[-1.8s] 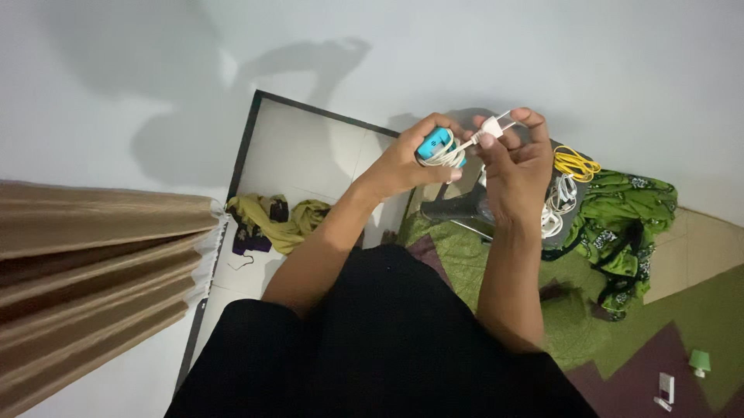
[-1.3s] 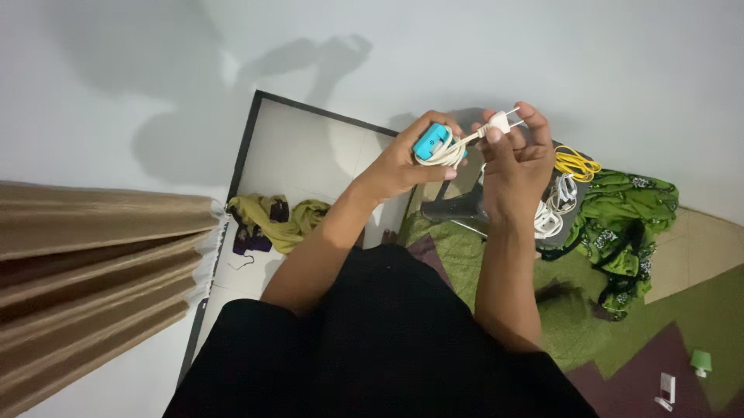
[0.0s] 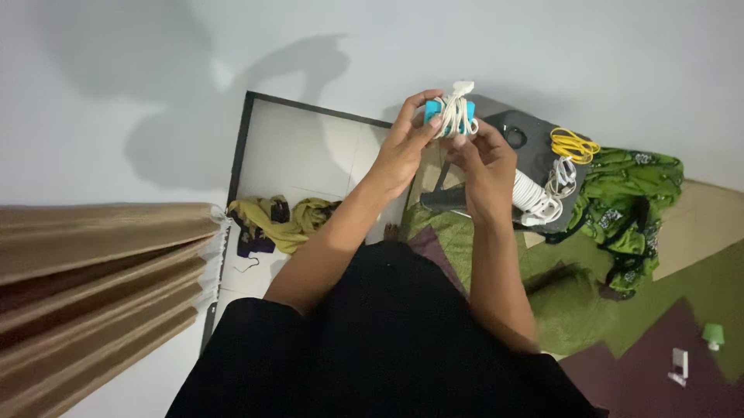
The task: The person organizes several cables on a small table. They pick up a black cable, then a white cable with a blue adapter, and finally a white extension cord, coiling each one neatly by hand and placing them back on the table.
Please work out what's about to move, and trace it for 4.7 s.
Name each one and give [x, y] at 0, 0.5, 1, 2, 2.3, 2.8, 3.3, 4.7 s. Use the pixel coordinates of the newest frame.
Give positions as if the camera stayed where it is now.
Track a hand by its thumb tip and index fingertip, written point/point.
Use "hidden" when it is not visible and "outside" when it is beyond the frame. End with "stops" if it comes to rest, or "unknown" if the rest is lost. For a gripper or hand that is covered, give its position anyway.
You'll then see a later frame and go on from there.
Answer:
blue adapter wrapped in white cable: [451, 115] [524, 135] [549, 188] [552, 147] [553, 144] [553, 142] [568, 139] [568, 139]
white power strip with wrapped cord: [529, 196] [529, 196] [529, 196] [529, 196] [529, 196] [540, 170] [550, 162] [547, 177]
left hand: [437, 119]/[441, 95] [509, 144]/[522, 112] [531, 189]/[541, 172] [533, 167]/[541, 132] [528, 168]/[538, 130] [523, 169]/[533, 149] [522, 168]/[532, 144] [506, 180]/[538, 156]
right hand: [458, 137]/[460, 120] [524, 156]/[533, 141] [551, 201]/[557, 190] [556, 154]/[563, 142] [555, 151]/[564, 147] [553, 148]/[558, 147] [551, 155]/[563, 148] [533, 203]/[565, 182]

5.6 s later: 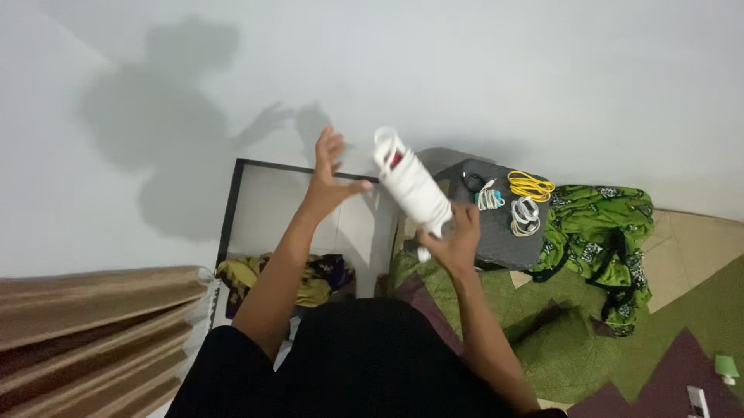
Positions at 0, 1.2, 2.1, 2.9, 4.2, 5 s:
white power strip with wrapped cord: [413, 186] [307, 109] [313, 110] [325, 109] [319, 121] [321, 114]
left hand: [374, 190]/[342, 129] [314, 123]/[345, 79] [347, 123]/[364, 86] [362, 130]/[349, 82] [345, 136]/[332, 83] [329, 125]/[336, 98]
right hand: [422, 228]/[446, 205] [363, 170]/[359, 145] [384, 145]/[387, 111] [389, 147]/[405, 123] [396, 133]/[381, 127] [390, 127]/[390, 116]

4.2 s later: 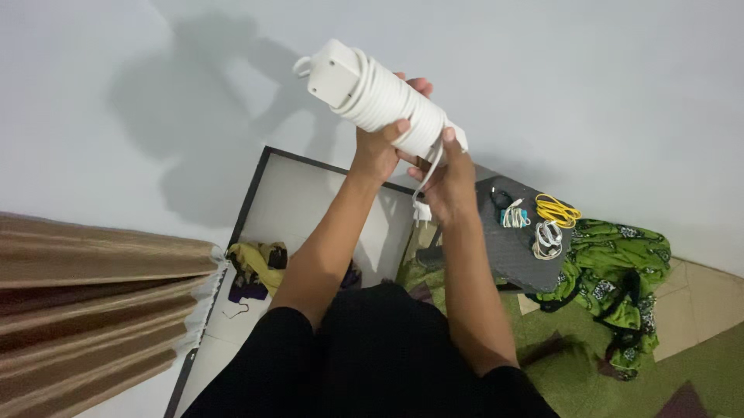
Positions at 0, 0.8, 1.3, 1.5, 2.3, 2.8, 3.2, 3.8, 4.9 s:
white power strip with wrapped cord: [389, 102] [394, 95] [406, 112] [397, 108] [421, 112] [374, 109] [374, 113] [370, 86] [395, 115]
left hand: [410, 121]/[402, 72] [393, 110]/[401, 88] [417, 145]/[402, 80] [421, 140]/[406, 82] [429, 160]/[417, 103] [405, 129]/[371, 77] [408, 126]/[365, 80] [352, 81]/[374, 62] [412, 155]/[396, 87]
right hand: [452, 130]/[432, 126] [450, 122]/[445, 115] [474, 124]/[447, 126] [462, 124]/[431, 123] [413, 155]/[441, 117] [393, 152]/[442, 106] [405, 152]/[437, 108] [407, 152]/[451, 116] [453, 139]/[467, 102]

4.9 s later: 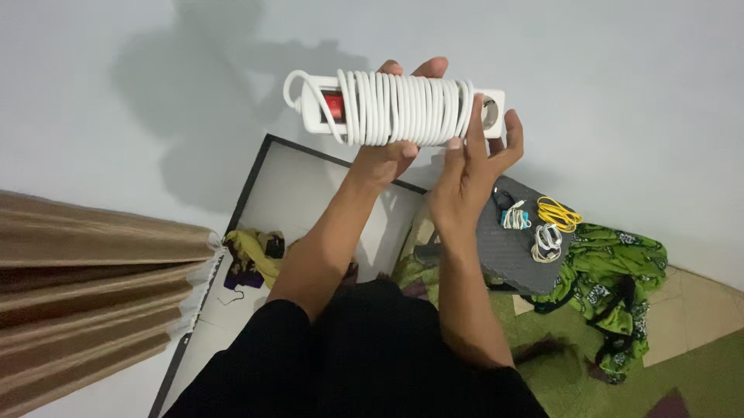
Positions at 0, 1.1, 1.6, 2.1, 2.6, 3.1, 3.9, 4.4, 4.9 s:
white power strip with wrapped cord: [402, 109] [405, 103] [405, 108] [417, 121] [418, 119] [436, 130] [449, 154] [439, 159] [435, 163]
left hand: [418, 151]/[404, 79] [426, 137]/[408, 66] [412, 138]/[415, 81] [421, 154]/[431, 101] [419, 133]/[430, 116] [444, 136]/[428, 136] [433, 215]/[439, 106] [416, 220]/[423, 104] [402, 213]/[422, 124]
right hand: [460, 136]/[477, 98] [456, 137]/[477, 116] [442, 154]/[528, 112] [433, 172]/[497, 108] [422, 179]/[488, 120] [408, 196]/[466, 116] [478, 204]/[434, 148] [446, 192]/[447, 141] [418, 191]/[455, 134]

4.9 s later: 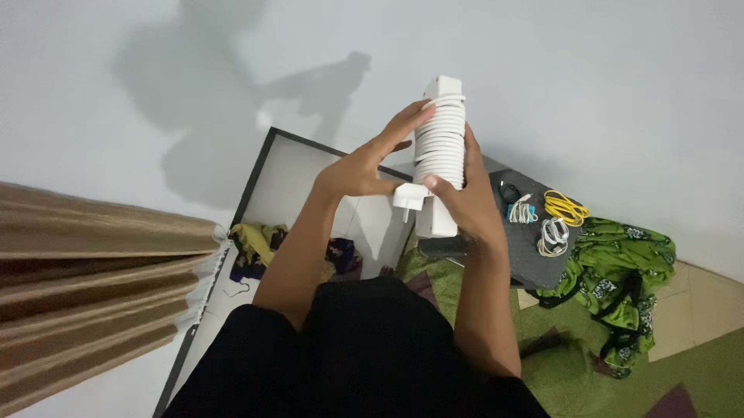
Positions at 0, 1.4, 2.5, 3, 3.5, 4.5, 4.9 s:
white power strip with wrapped cord: [441, 152] [421, 181] [487, 223] [483, 226] [494, 233] stops
left hand: [407, 204]/[427, 111] [388, 218]/[420, 118] [475, 264]/[469, 198] [467, 248]/[455, 210] [476, 240]/[465, 216] [484, 234]/[472, 206] [484, 237]/[474, 226]
right hand: [422, 181]/[461, 121] [407, 238]/[458, 125] [476, 258]/[489, 236] [480, 259]/[494, 234] [492, 265]/[504, 236] [489, 260]/[518, 239] [495, 261]/[524, 239]

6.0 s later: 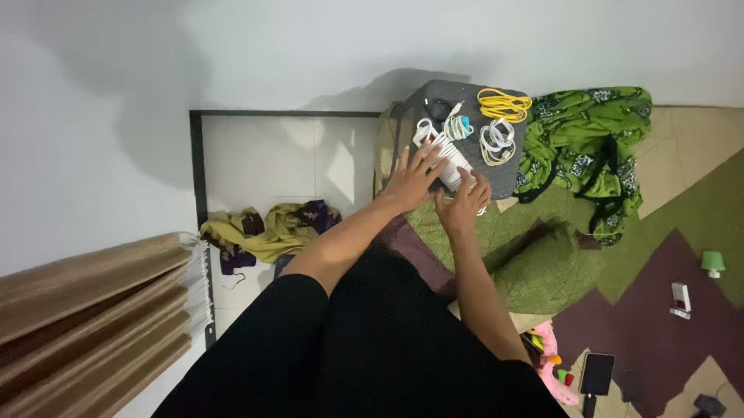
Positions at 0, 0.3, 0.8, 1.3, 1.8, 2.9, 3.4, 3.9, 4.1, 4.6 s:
white power strip with wrapped cord: [449, 160] [449, 159] [455, 159] [454, 158] [463, 199] stops
coiled black cable: [438, 109] [438, 109] [447, 113] [437, 95] [405, 128] [309, 146] [316, 154] [316, 163] [315, 158] [315, 168]
left hand: [431, 190]/[446, 157] [433, 156]/[434, 131] [457, 128]/[447, 113] [433, 101]/[433, 91] [390, 132]/[394, 124] [288, 150]/[291, 131] [295, 153]/[302, 140] [298, 166]/[303, 172] [301, 167]/[304, 168] [301, 161]/[294, 153]
right hand: [442, 191]/[460, 168] [442, 184]/[456, 164] [444, 182]/[457, 165] [450, 179]/[465, 162] [426, 130]/[420, 118] [318, 156]/[319, 110] [314, 153]/[307, 134] [324, 150]/[322, 142] [329, 139]/[326, 134] [325, 147]/[323, 143]

